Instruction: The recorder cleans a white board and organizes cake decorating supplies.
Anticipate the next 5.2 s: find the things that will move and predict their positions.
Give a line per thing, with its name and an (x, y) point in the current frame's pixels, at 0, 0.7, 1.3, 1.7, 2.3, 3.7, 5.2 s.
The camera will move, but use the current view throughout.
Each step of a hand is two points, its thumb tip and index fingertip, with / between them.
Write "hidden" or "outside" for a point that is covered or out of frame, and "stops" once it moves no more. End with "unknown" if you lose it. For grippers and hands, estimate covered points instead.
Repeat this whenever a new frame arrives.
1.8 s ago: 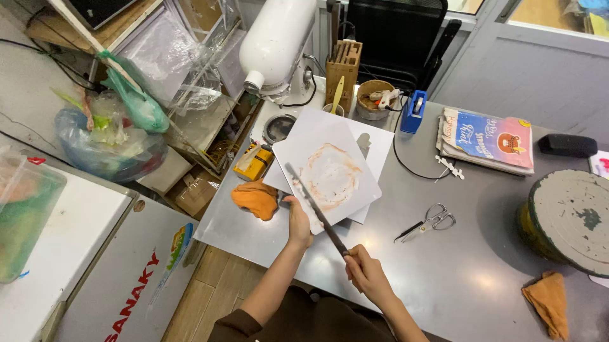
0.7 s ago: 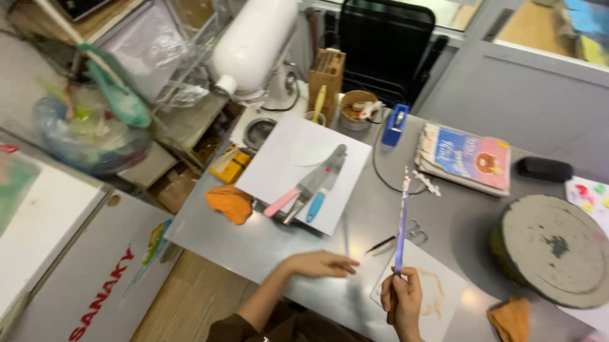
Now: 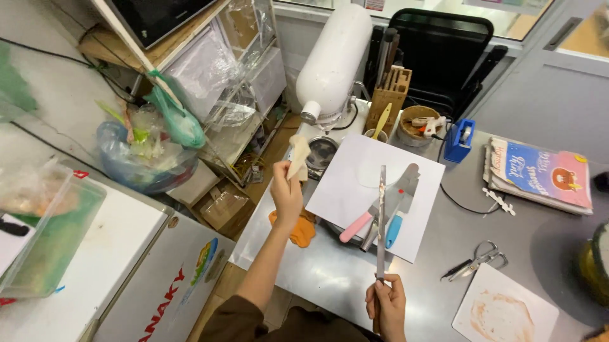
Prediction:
long wooden-handled knife: (382, 245) (384, 225) (378, 259) (407, 274) (403, 247) (398, 253) (485, 288)
beige paper tissue: (299, 158) (384, 233) (386, 189) (403, 205) (387, 231) (388, 198) (498, 219)
left hand: (293, 170)/(292, 166) (380, 237)/(366, 223) (378, 188)/(372, 169) (379, 200)/(377, 194) (384, 231)/(386, 224) (391, 201)/(391, 194) (475, 224)/(460, 217)
right hand: (381, 284)/(379, 282) (370, 271)/(375, 271) (367, 309)/(375, 309) (390, 304)/(392, 304) (388, 277)/(388, 279) (384, 306)/(386, 307) outside

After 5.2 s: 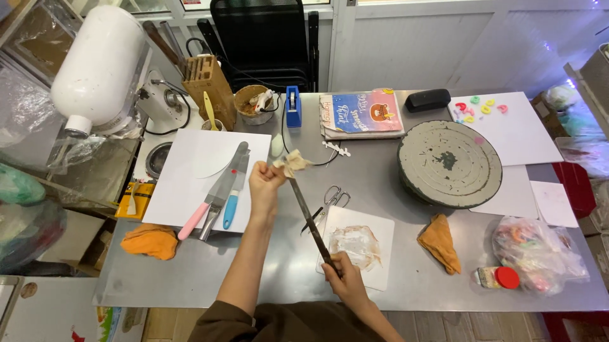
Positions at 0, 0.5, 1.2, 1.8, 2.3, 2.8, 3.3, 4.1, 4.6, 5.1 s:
long wooden-handled knife: (310, 223) (337, 215) (334, 199) (326, 235) (348, 216) (330, 212) (409, 209) (461, 249) (450, 325) (477, 257)
beige paper tissue: (292, 162) (319, 200) (343, 223) (304, 158) (301, 201) (283, 234) stops
left hand: (282, 173)/(265, 172) (317, 209)/(317, 203) (334, 228)/(322, 219) (298, 163)/(285, 164) (295, 201)/(297, 198) (317, 240)/(327, 234) (324, 248)/(324, 237) (365, 283)/(362, 265) (385, 284)/(385, 268) (385, 264)/(385, 264)
right hand: (325, 265)/(329, 264) (341, 261)/(342, 262) (332, 243)/(338, 244) (338, 282)/(344, 280) (359, 260)/(369, 250) (339, 250)/(332, 243) (394, 251)/(397, 252) (434, 274)/(455, 264) outside (447, 260)/(462, 250)

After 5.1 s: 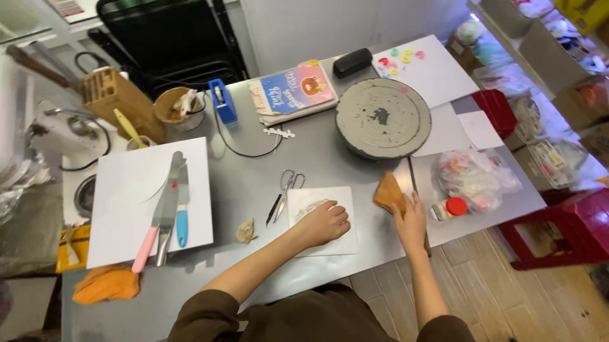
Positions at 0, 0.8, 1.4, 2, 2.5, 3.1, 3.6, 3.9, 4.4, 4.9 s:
small white square cake board: (322, 221) (322, 221) (319, 218) (324, 223) (320, 181) (293, 151) (279, 153) (283, 160) (276, 158) (300, 173)
orange cleaning cloth: (388, 193) (388, 193) (384, 188) (322, 203) (323, 144) (270, 182) (292, 183) (308, 148) (298, 169) (270, 181)
left hand: (340, 227)/(339, 227) (332, 218)/(337, 212) (293, 231)/(280, 213) (296, 199)/(312, 194) (280, 185)/(303, 175) (245, 182)/(275, 166) (224, 184)/(259, 161) (229, 185)/(259, 164) (226, 183)/(256, 162) (247, 186)/(275, 181)
right hand: (394, 206)/(405, 193) (305, 232)/(302, 217) (376, 203)/(392, 186) (322, 214)/(324, 201) (323, 171)/(319, 157) (282, 204)/(268, 197) (307, 196)/(293, 194) (317, 176)/(304, 163) (306, 193)/(295, 185) (291, 202)/(275, 197)

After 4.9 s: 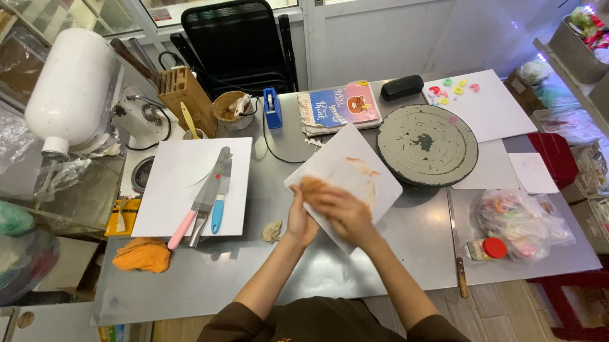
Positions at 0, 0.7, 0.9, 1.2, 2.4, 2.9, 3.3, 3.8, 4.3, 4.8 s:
small white square cake board: (344, 187) (322, 167) (319, 179) (341, 187) (370, 241) (370, 241) (370, 241) (370, 241) (375, 237) (370, 252)
orange cleaning cloth: (314, 190) (322, 203) (378, 169) (318, 195) (377, 208) (353, 225) (366, 198) (376, 218) (416, 262) (396, 253)
left hand: (290, 191)/(316, 192) (270, 186)/(300, 172) (266, 194)/(296, 179) (290, 194)/(312, 197) (361, 235)/(353, 218) (312, 185)/(308, 186) (302, 184)/(302, 184) (388, 193)/(375, 176) (361, 215)/(355, 203) (363, 239)/(361, 246)
right hand: (332, 213)/(317, 205) (333, 226)/(322, 218) (371, 195)/(365, 181) (325, 221)/(315, 209) (405, 202)/(391, 187) (394, 237)/(384, 227) (423, 214)/(425, 213) (402, 215)/(406, 181) (449, 260)/(424, 236) (400, 246)/(404, 234)

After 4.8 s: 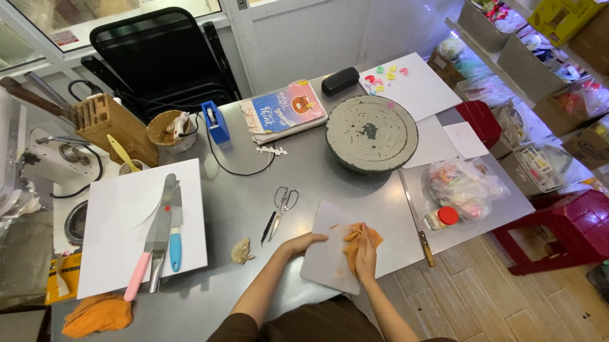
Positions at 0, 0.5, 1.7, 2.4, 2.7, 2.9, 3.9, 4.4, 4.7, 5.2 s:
small white square cake board: (336, 247) (304, 207) (288, 185) (308, 199) (289, 195) (311, 207) (308, 212) (301, 207) (296, 205) (304, 218)
orange cleaning cloth: (360, 243) (317, 181) (301, 162) (302, 171) (315, 197) (326, 170) (354, 217) (293, 215) (286, 215) (293, 217)
left hand: (327, 237)/(327, 243) (284, 230)/(294, 207) (262, 229)/(288, 195) (274, 214)/(305, 196) (242, 212)/(289, 192) (272, 221)/(305, 203) (228, 291)/(269, 238) (292, 254)/(298, 239) (287, 252)/(293, 243) (282, 253)/(285, 235)
right hand: (362, 236)/(363, 223) (312, 183)/(310, 163) (304, 156)/(311, 130) (301, 186)/(290, 166) (315, 203)/(308, 188) (323, 168)/(317, 150) (342, 192)/(340, 171) (294, 227)/(288, 215) (294, 213)/(287, 213) (296, 239)/(281, 237)

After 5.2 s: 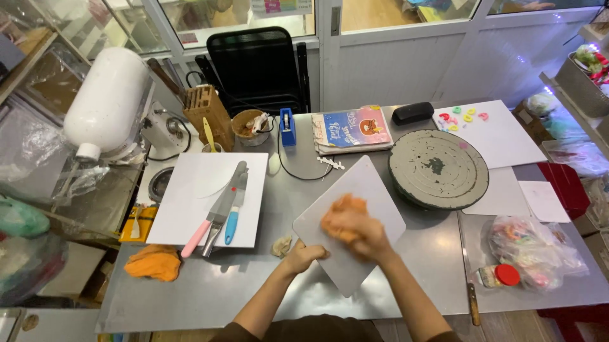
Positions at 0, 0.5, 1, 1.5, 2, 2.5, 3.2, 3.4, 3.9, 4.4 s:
small white square cake board: (349, 226) (353, 242) (351, 232) (343, 218) (331, 198) (328, 190) (347, 215) (345, 227) (343, 220) (353, 233)
orange cleaning cloth: (344, 217) (346, 211) (322, 225) (333, 215) (316, 234) (344, 212) (332, 211) (353, 203) (340, 214) (334, 215)
left hand: (322, 251)/(328, 236) (328, 262)/(337, 247) (329, 258)/(331, 225) (321, 251)/(325, 220) (326, 235)/(323, 202) (324, 240)/(320, 205) (330, 254)/(337, 233) (329, 262)/(336, 236) (331, 262)/(338, 244) (331, 262)/(342, 239)
right hand: (342, 238)/(330, 231) (336, 233)/(332, 221) (316, 244)/(309, 238) (322, 235)/(317, 226) (311, 246)/(309, 239) (342, 204)/(340, 191) (336, 211)/(328, 197) (350, 201)/(339, 183) (349, 222)/(337, 202) (330, 229)/(317, 214)

